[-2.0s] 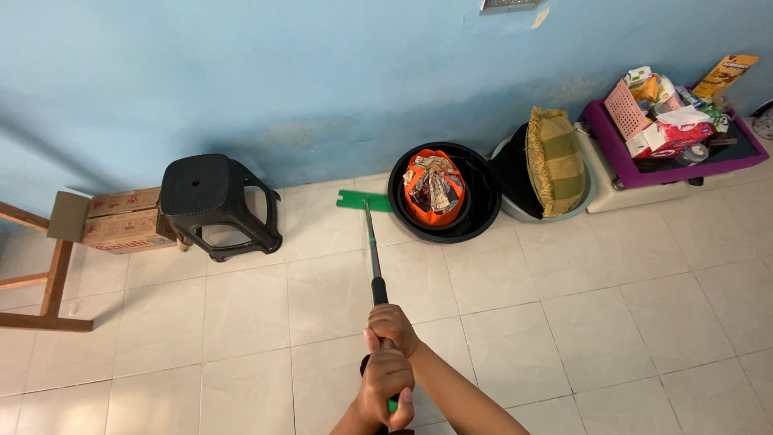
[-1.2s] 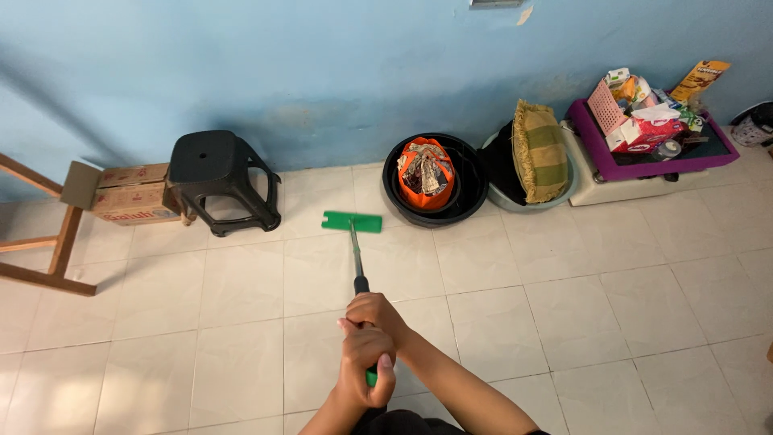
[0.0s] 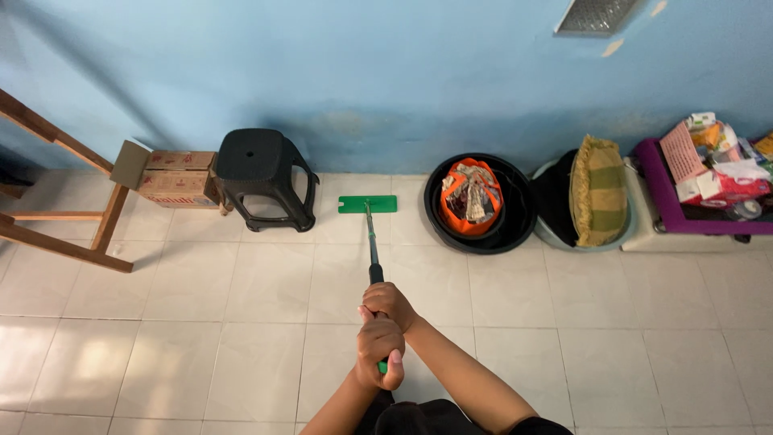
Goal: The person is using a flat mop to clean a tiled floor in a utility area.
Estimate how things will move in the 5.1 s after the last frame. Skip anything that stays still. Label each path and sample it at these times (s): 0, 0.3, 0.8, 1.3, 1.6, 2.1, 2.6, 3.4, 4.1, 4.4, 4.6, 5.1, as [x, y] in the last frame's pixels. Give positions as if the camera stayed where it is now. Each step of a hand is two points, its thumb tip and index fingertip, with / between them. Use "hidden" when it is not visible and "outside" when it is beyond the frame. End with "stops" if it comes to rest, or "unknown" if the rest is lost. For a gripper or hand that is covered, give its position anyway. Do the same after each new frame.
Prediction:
green flat mop with metal handle: [373, 256] [362, 223] [396, 243] [470, 326] [470, 350] outside outside outside [428, 392] [360, 360] [318, 338] [328, 330]
left hand: [400, 354]/[393, 356] [384, 317]/[377, 317] [430, 329]/[426, 334] [552, 415]/[546, 417] outside outside outside outside [548, 417]/[543, 417] [472, 367]/[467, 379] [421, 342]/[418, 354] [424, 336]/[422, 336]
right hand: [361, 310]/[382, 310] [351, 282]/[369, 282] [386, 298]/[405, 296] [467, 377]/[486, 364] [474, 402]/[492, 395] outside outside outside [465, 417]/[474, 399] [402, 381]/[412, 367] [357, 359]/[371, 349] [366, 353]/[379, 340]

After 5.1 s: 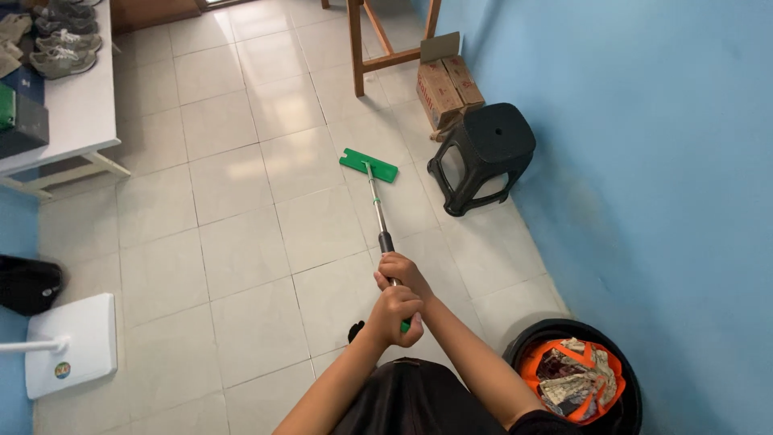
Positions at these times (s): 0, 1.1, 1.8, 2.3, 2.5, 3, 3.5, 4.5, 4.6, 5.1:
green flat mop with metal handle: [383, 227] [417, 415] [326, 255] [312, 232] [325, 266] outside outside [247, 302] [233, 294] [192, 250]
left hand: [410, 322]/[409, 320] outside [372, 359]/[370, 357] [358, 311]/[360, 314] [375, 337]/[377, 344] outside outside [327, 370]/[322, 374] [312, 364]/[307, 366] [259, 313]/[256, 315]
right hand: [374, 271]/[389, 281] outside [330, 319]/[345, 318] [316, 292]/[328, 288] [321, 314]/[345, 313] outside outside [267, 346]/[288, 341] [257, 338]/[278, 334] [216, 299]/[231, 296]

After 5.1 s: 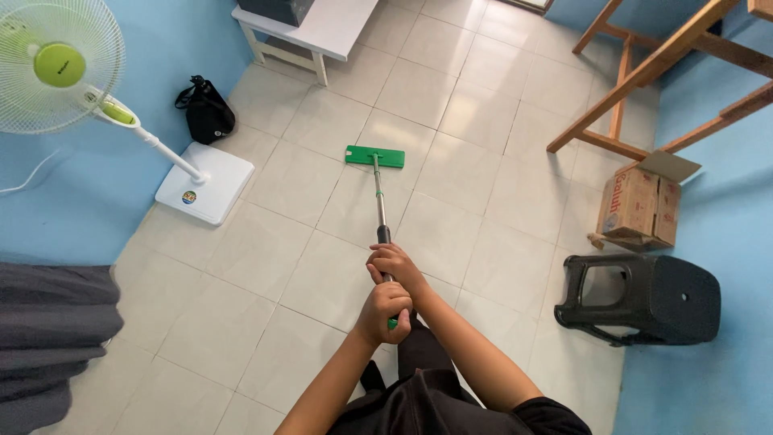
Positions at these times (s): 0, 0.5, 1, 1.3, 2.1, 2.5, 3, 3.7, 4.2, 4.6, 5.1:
green flat mop with metal handle: [382, 221] [378, 127] [382, 130] [396, 177] [446, 336] [412, 266] [380, 165] [417, 184] [506, 306] [525, 354] [427, 280]
left hand: [406, 316]/[400, 315] [408, 200]/[404, 201] [412, 203]/[410, 207] [437, 247]/[437, 254] outside [505, 344]/[499, 349] [458, 218]/[455, 223] [490, 218]/[490, 233] [637, 348]/[632, 367] [668, 401]/[660, 406] [542, 310]/[541, 311]
right hand: [367, 267]/[377, 273] [370, 172]/[379, 181] [372, 181]/[382, 186] [385, 223]/[407, 227] [439, 380]/[470, 373] [417, 316]/[442, 308] [400, 212]/[416, 208] [428, 234]/[442, 227] [511, 349]/[533, 330] [545, 386]/[561, 368] [461, 311]/[472, 306]

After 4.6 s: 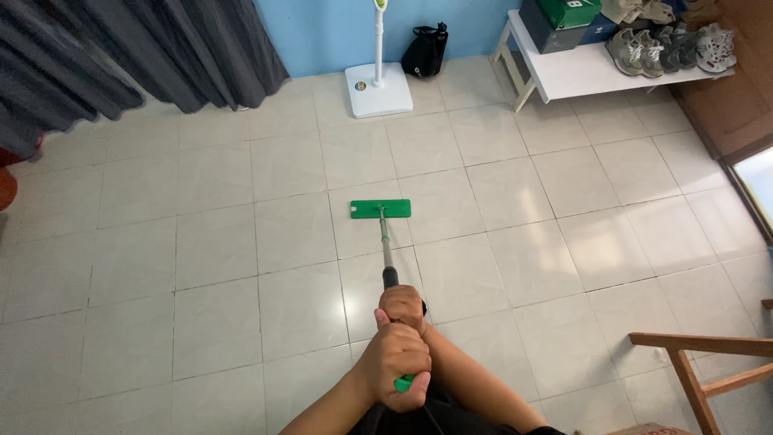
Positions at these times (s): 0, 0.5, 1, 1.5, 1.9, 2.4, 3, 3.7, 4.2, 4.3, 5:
green flat mop with metal handle: [389, 262] [402, 194] [413, 137] [390, 167] [337, 262] [326, 270] [318, 186] [314, 91] [276, 29] [272, 25] [271, 32]
left hand: [421, 380]/[412, 377] [435, 285]/[433, 286] [442, 215]/[437, 216] [419, 242]/[413, 246] [361, 361]/[357, 365] [356, 371]/[350, 372] [344, 275]/[339, 278] [345, 166]/[339, 169] [290, 98]/[288, 100] [283, 95]/[279, 96] [283, 93]/[279, 99]
right hand: [376, 305]/[397, 317] [396, 242]/[406, 249] [410, 195]/[417, 195] [375, 224]/[389, 228] [315, 321]/[344, 323] [321, 325]/[344, 329] [310, 247]/[327, 250] [313, 151]/[326, 152] [271, 85]/[279, 87] [265, 82]/[275, 85] [265, 88]/[278, 94]

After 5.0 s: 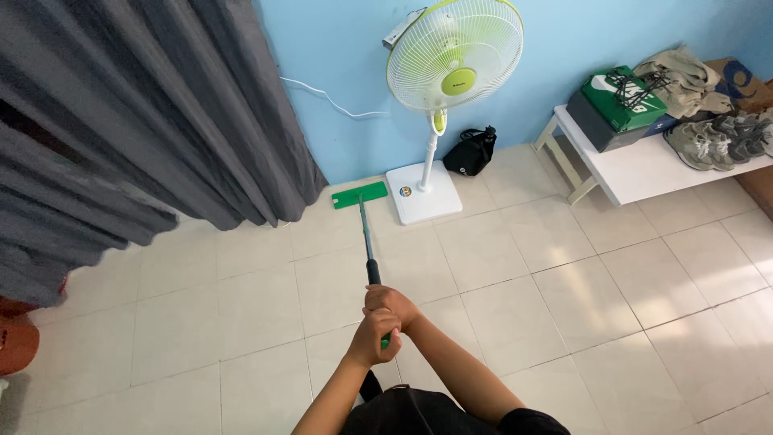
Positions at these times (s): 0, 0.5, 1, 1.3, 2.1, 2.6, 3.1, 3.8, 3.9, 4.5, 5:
green flat mop with metal handle: [370, 253] [406, 367] outside [364, 390] [281, 266] [284, 299] [209, 414] outside [183, 401] [204, 365] outside
left hand: [396, 334]/[392, 337] outside outside outside [286, 371]/[281, 370] [293, 415]/[287, 418] outside outside outside outside outside
right hand: [365, 310]/[380, 315] [394, 428]/[416, 430] outside outside [268, 329]/[283, 332] [274, 374]/[285, 378] outside outside outside [148, 430]/outside outside

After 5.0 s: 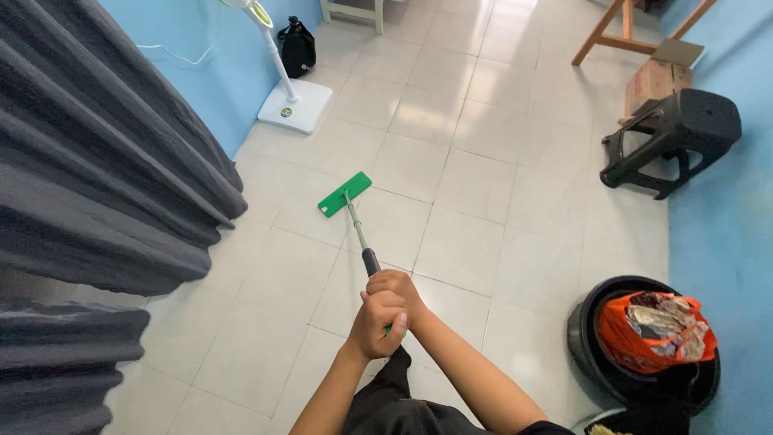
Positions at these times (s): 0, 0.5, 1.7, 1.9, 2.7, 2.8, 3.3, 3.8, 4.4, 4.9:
green flat mop with metal handle: [365, 245] [389, 327] [342, 158] [338, 159] [292, 390] [303, 386] [346, 293] [360, 199] [384, 128] [426, 67]
left hand: [405, 318]/[400, 329] outside [338, 241]/[324, 241] [338, 237]/[321, 238] outside outside [325, 405]/[315, 403] [341, 277]/[334, 279] [365, 194]/[359, 198] [415, 118]/[409, 122]
right hand: [361, 293]/[381, 301] [363, 370]/[387, 379] [328, 228]/[328, 225] [312, 215]/[326, 223] [272, 404]/[270, 420] [287, 407]/[282, 424] [325, 332]/[329, 348] [334, 236]/[344, 250] [355, 174]/[364, 182] [400, 111]/[410, 118]

